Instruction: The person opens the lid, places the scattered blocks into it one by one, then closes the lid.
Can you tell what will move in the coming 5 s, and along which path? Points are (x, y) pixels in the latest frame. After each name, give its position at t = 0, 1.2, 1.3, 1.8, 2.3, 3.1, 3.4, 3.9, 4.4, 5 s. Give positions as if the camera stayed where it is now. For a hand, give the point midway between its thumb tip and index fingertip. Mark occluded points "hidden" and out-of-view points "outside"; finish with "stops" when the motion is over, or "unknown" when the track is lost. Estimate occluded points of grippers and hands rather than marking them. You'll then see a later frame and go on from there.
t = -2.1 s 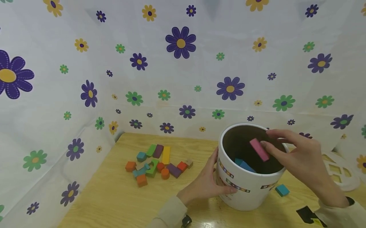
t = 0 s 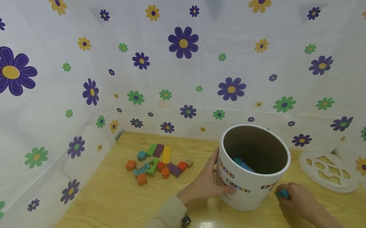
white cylindrical bucket: (252, 167) (252, 167) (252, 167) (252, 167) (252, 166) (252, 167) (252, 167) (245, 167) (238, 166) (230, 166)
small teal block: (284, 194) (306, 146) (302, 144) (278, 137) (266, 138) hidden hidden hidden hidden hidden
small natural wood block: (189, 163) (189, 163) (189, 163) (189, 163) (189, 163) (189, 163) (189, 163) (190, 162) (191, 162) (183, 134)
left hand: (218, 162) (218, 163) (218, 163) (217, 163) (217, 163) (217, 163) (217, 163) (203, 160) (188, 160) (181, 134)
right hand: (266, 190) (291, 147) (289, 144) (268, 142) (256, 143) (288, 141) (266, 162) unknown

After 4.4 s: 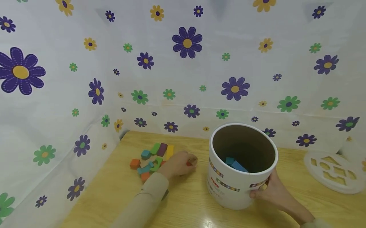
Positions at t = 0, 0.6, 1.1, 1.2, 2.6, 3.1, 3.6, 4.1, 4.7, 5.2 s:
white cylindrical bucket: (241, 166) (233, 165) stops
small natural wood block: (194, 161) (187, 133) (210, 130) (216, 132) hidden hidden hidden hidden hidden hidden
red block: (188, 164) (188, 164) (188, 164) (188, 164) (188, 164) (188, 164) (188, 164) (189, 163) (183, 140) (187, 127)
left hand: (191, 159) (185, 133) (202, 132) (208, 134) (195, 127) (185, 160) (185, 165) (187, 161) (182, 141) (186, 128)
right hand: (241, 166) (236, 165) stops

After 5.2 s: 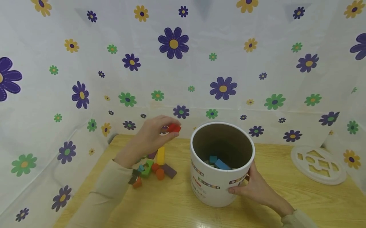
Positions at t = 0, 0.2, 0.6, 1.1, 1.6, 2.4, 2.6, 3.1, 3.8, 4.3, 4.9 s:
red block: (174, 129) (185, 126) (202, 128) (216, 136) (217, 137) hidden hidden hidden hidden hidden hidden
purple rectangular block: (169, 171) (169, 171) (169, 171) (169, 171) (169, 171) (169, 171) (169, 171) (170, 172) (176, 162) (171, 149) (170, 132)
left hand: (175, 130) (184, 128) (201, 130) (212, 137) (214, 137) (183, 140) (178, 147) (170, 167) (176, 160) (173, 147) (173, 132)

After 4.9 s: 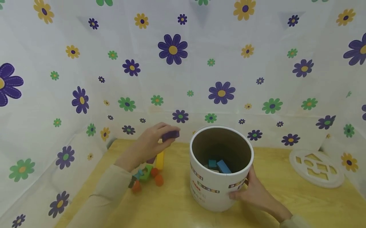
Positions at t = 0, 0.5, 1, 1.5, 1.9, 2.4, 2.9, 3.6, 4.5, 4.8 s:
purple rectangular block: (170, 135) (191, 133) (210, 135) (220, 139) hidden hidden hidden hidden hidden hidden
left hand: (173, 135) (191, 135) (208, 135) (217, 139) (210, 136) (175, 139) (159, 171) (160, 178) stops

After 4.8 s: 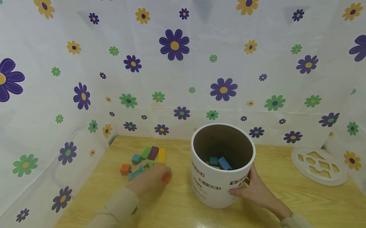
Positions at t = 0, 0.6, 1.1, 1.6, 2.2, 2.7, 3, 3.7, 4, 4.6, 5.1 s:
orange cylinder block: (166, 177) (165, 144) (170, 132) (191, 128) (215, 131) (221, 133) (216, 165) stops
long yellow block: (161, 156) (161, 156) (161, 156) (161, 156) (161, 156) (161, 156) (161, 156) (161, 156) (161, 156) (169, 156) (175, 157)
left hand: (164, 176) (164, 146) (170, 134) (190, 131) (209, 134) (216, 135) (214, 132) (172, 139) (162, 150) (169, 158) (168, 160)

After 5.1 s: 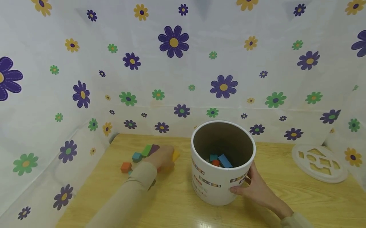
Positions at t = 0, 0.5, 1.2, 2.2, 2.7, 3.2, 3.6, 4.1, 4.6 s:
long yellow block: (175, 155) (176, 157) (172, 147) (184, 128) (210, 132) (225, 134) (225, 135) hidden hidden
left hand: (168, 158) (167, 159) (166, 148) (180, 129) (203, 131) (216, 134) (217, 134) (198, 127) (163, 148)

